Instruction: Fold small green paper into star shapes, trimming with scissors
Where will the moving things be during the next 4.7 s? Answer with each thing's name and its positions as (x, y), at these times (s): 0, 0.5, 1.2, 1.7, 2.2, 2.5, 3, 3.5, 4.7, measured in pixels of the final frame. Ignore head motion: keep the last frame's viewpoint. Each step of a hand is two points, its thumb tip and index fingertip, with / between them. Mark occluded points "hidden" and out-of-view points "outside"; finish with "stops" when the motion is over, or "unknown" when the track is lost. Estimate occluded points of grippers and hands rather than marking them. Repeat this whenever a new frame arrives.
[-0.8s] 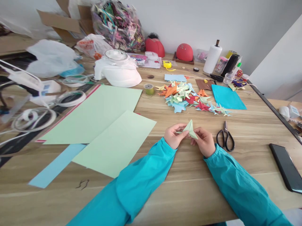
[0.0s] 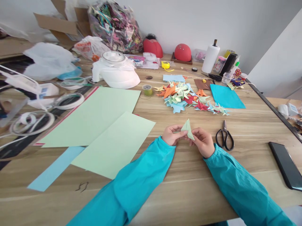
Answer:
left hand: (189, 132)/(188, 129) (189, 131)/(188, 129) (190, 133)/(188, 130) (192, 134)/(190, 129) (193, 134)/(190, 128) (193, 136)/(191, 127) (193, 136)/(191, 129) (195, 138)/(191, 133) (192, 134)/(189, 129)

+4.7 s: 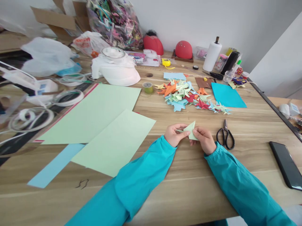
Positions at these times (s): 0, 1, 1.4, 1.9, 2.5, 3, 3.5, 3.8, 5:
small folded green paper: (191, 129) (187, 126) (187, 126) (189, 129) (190, 129) (191, 130) (191, 130) (190, 128) (187, 125)

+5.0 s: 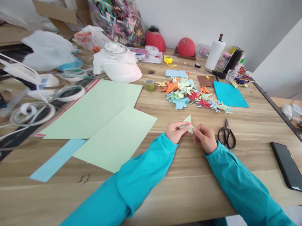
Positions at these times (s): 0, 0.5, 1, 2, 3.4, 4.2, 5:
right hand: (193, 129)/(195, 135) (195, 127)/(196, 133) (195, 127)/(197, 136) (196, 126)/(197, 133) (196, 129)/(195, 128) (190, 132)/(194, 131) (190, 132)/(194, 131)

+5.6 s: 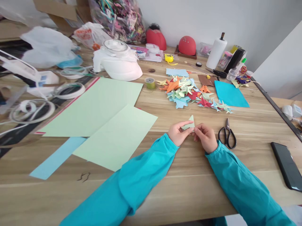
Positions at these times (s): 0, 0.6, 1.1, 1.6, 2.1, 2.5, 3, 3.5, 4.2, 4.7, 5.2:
left hand: (195, 129)/(194, 122) (195, 131)/(194, 121) (194, 131)/(194, 123) (193, 126)/(192, 122) (195, 128)/(192, 123) (194, 127)/(191, 122) (195, 128)/(191, 120) (192, 124)/(190, 120) (195, 129)/(191, 123) (189, 121)/(188, 118) (191, 125)/(191, 122)
right hand: (194, 128)/(194, 132) (195, 127)/(195, 132) (194, 127)/(195, 132) (192, 129)/(193, 132) (191, 132)/(191, 134) (192, 131)/(193, 133) (196, 126)/(195, 133) (199, 124)/(198, 133) (191, 132)/(192, 134) (194, 128)/(195, 132) (194, 129)/(192, 126)

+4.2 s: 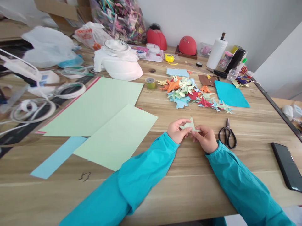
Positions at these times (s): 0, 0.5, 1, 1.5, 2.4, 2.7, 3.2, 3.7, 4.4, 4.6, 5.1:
small folded green paper: (191, 125) (193, 122) (194, 122) (195, 122) (199, 122) (197, 122) (197, 128) stops
left hand: (196, 129)/(192, 123) (189, 121)/(188, 118) (192, 125)/(191, 122) (194, 130)/(192, 119) (198, 131)/(194, 128) (197, 132)/(194, 130) (194, 127)/(194, 128) (195, 128)/(194, 129) (195, 127)/(194, 129) (195, 127)/(194, 129) (195, 132)/(199, 128)
right hand: (191, 132)/(192, 134) (195, 128)/(195, 132) (195, 129)/(193, 126) (194, 129)/(193, 126) (197, 127)/(197, 125) stops

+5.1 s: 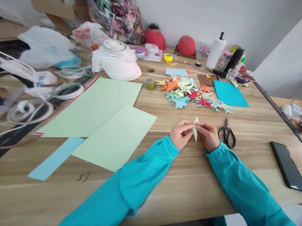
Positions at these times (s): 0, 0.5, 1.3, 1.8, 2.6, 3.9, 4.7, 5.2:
left hand: (194, 132)/(198, 127) (191, 130)/(195, 128) (190, 129)/(194, 129) (191, 129)/(191, 130) (193, 128)/(182, 126) (191, 131)/(193, 128) (192, 129)/(191, 130) (192, 129)/(192, 130)
right hand: (196, 127)/(196, 125) (194, 130)/(193, 126) (193, 131)/(193, 127) (194, 129)/(191, 129) (192, 131)/(193, 125) (193, 131)/(193, 130) stops

